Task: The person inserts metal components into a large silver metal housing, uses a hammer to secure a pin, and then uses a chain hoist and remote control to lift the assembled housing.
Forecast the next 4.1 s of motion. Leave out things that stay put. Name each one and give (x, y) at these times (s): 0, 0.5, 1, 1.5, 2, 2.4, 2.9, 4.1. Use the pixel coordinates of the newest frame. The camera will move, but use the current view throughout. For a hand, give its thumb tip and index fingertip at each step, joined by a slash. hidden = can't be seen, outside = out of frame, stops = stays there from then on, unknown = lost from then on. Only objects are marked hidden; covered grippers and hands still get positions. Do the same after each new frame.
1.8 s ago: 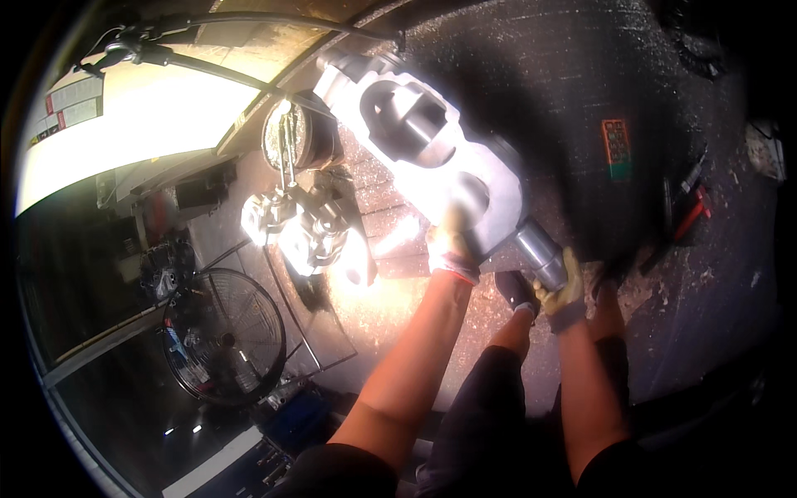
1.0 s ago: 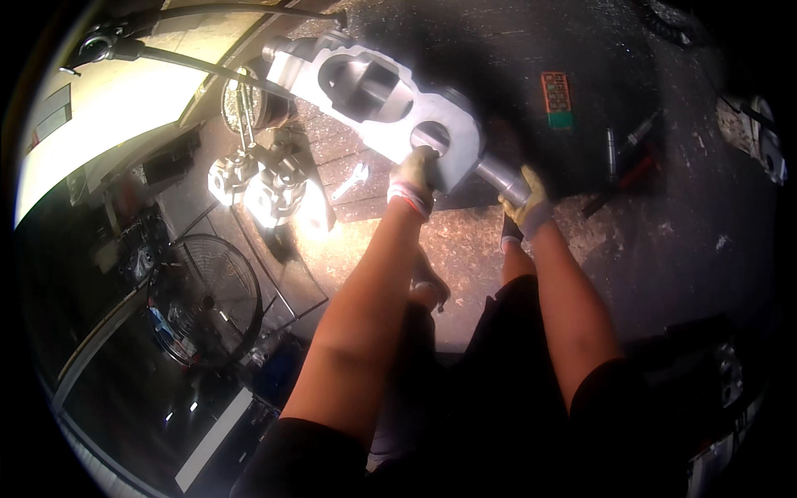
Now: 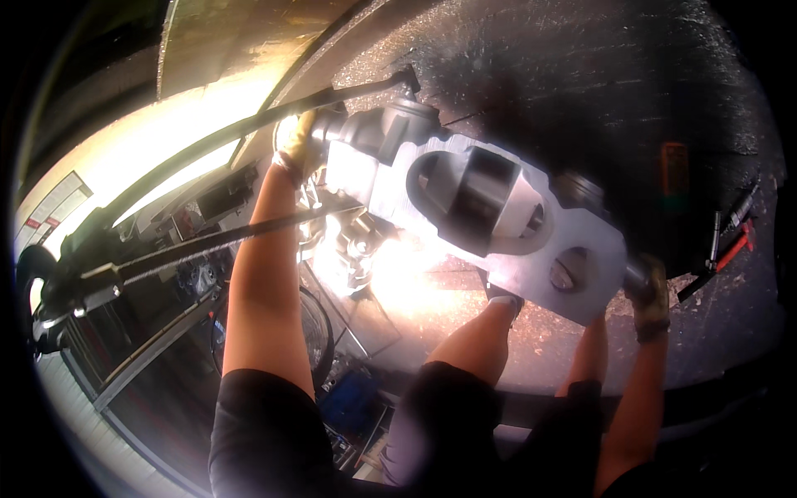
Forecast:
large silver metal housing: (479, 212) (481, 211) (484, 210) (515, 212) (499, 210) (483, 216) (472, 222) (449, 222)
long steel shaft pin: (635, 276) (644, 267) (648, 256) (636, 241) (624, 238) (611, 242) (604, 255) (584, 261)
left hand: (318, 102)/(332, 108) (307, 120)/(320, 115) (271, 156)/(283, 151) (303, 196)/(310, 194) (316, 197)/(318, 178) (314, 192)/(313, 175) (307, 207)/(306, 188) (316, 207)/(315, 186)
right hand: (644, 277)/(641, 259) (637, 268)/(645, 242) (652, 253)/(649, 232) (653, 241)/(652, 221) (654, 220)/(639, 224) (633, 239)/(633, 232) (630, 248)/(622, 240) (619, 255)/(609, 254)

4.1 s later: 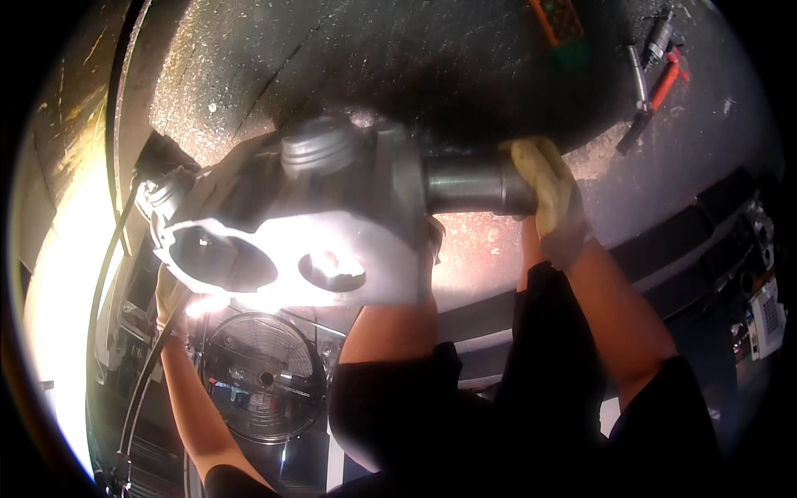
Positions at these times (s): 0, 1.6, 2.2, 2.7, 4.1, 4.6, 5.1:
large silver metal housing: (293, 224) (387, 183) (391, 128) (390, 151) (449, 212) (449, 213) (418, 204)
long steel shaft pin: (476, 184) (600, 208) (606, 202) (598, 212) (613, 205) (611, 189) (611, 189)
left hand: (186, 276)/(179, 251) (197, 211)/(183, 189) (358, 239)/(326, 225) (391, 280)/(361, 271) (469, 176)/(406, 135) (455, 212)/(391, 132) (424, 206)/(373, 132)
right hand: (521, 159)/(509, 159) (613, 162)/(592, 171) (638, 142)/(609, 147) (614, 157)/(590, 172) (620, 170)/(570, 155) (641, 119)/(649, 119) (641, 115)/(637, 112)

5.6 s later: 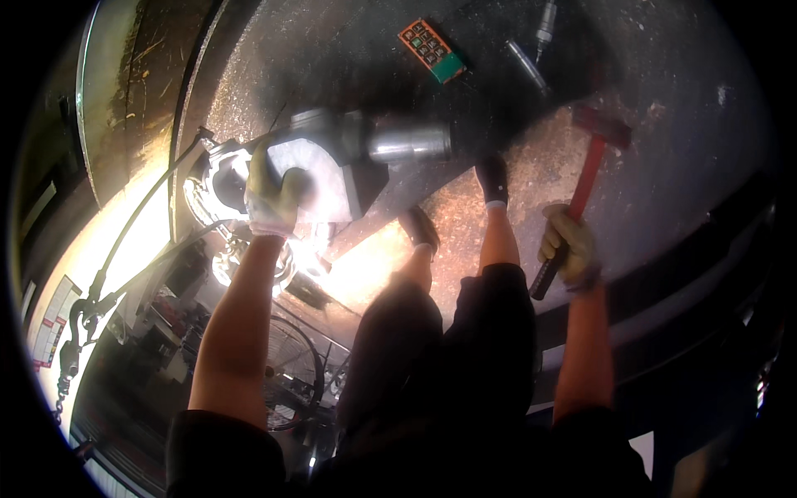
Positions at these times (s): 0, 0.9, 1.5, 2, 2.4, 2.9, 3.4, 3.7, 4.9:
large silver metal housing: (289, 172) (288, 170) (283, 177) (296, 170) (286, 185) (284, 187) (286, 195) (288, 193) (291, 181)
red hammer with black grip: (585, 181) (509, 203) (581, 174) (589, 69) (572, 68) stops
orange and green hoist remote: (432, 50) (432, 50) (432, 50) (432, 50) (432, 50) (441, 43) (479, 62) (477, 64) (475, 128)
left hand: (291, 172)/(266, 141) (288, 172)/(265, 143) (282, 175)/(259, 147) (293, 168)/(274, 137) (294, 182)/(273, 146) (304, 182)/(286, 149) (296, 191)/(281, 153) (308, 212)/(293, 176) (319, 205)/(316, 163)
right hand: (563, 208)/(548, 210) (513, 228)/(511, 249) (559, 185)/(558, 201) (573, 84)/(577, 89) (478, 68)/(491, 49) (448, 66)/(454, 28) (483, 82)/(496, 41) (473, 77)/(510, 44) (502, 104)/(485, 98)

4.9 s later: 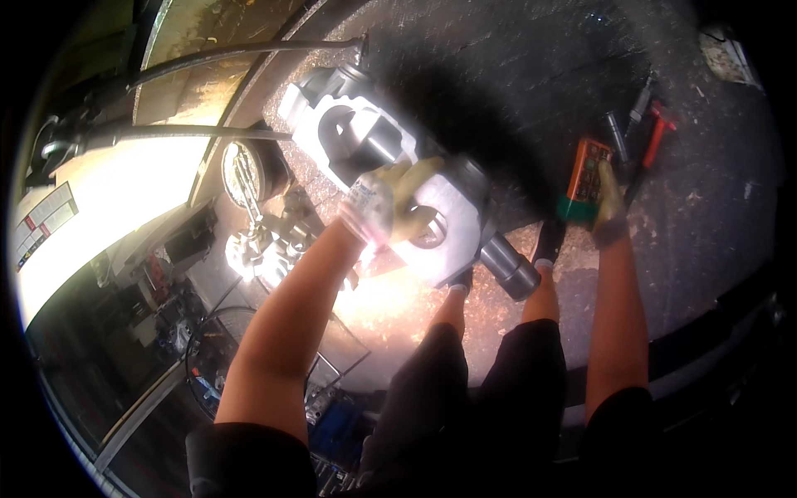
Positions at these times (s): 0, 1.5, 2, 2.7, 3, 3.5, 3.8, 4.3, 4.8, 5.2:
large silver metal housing: (392, 172) (374, 108) stops
orange and green hoist remote: (585, 181) (636, 379) (626, 358) (620, 413) (612, 396) (631, 311) (595, 231) (556, 123) hidden hidden
left hand: (419, 208)/(433, 162) (435, 292)/(431, 257) (343, 290)/(337, 279) (344, 284)/(347, 275) (338, 311)/(336, 302) (338, 328)/(340, 320) (345, 384)/(348, 377) (352, 427)/(354, 423) (367, 328)/(366, 325) (282, 118)/(274, 123)
right hand: (605, 166)/(587, 157) (656, 373)/(648, 363) (642, 372)/(631, 364) (636, 420)/(626, 402) (634, 415)/(624, 384) (632, 324)/(625, 312) (596, 230)/(596, 225) (594, 224)/(591, 221) (456, 97)/(465, 95) (356, 87)/(364, 55)

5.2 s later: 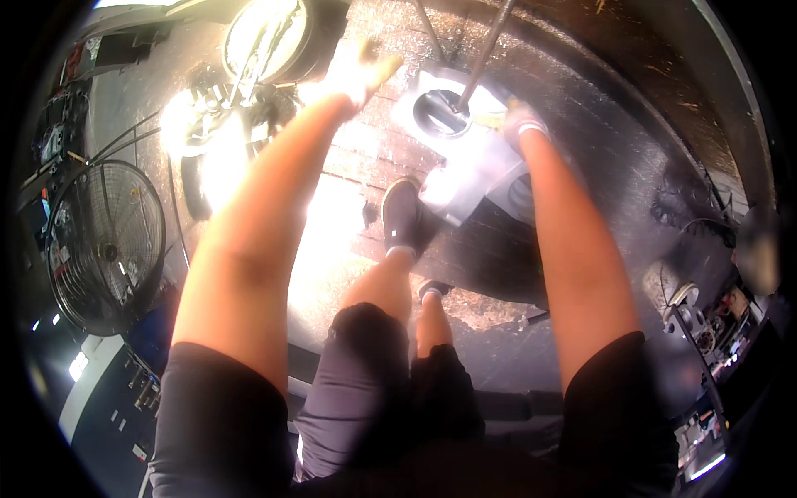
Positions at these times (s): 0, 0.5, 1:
black hoist lifting sling: (486, 52) (520, 80) (490, 76)
left hand: (398, 63)/(371, 43) outside (442, 36)/(422, 22)
right hand: (479, 118)/(503, 95) (480, 143)/(508, 126) (478, 138)/(493, 119)

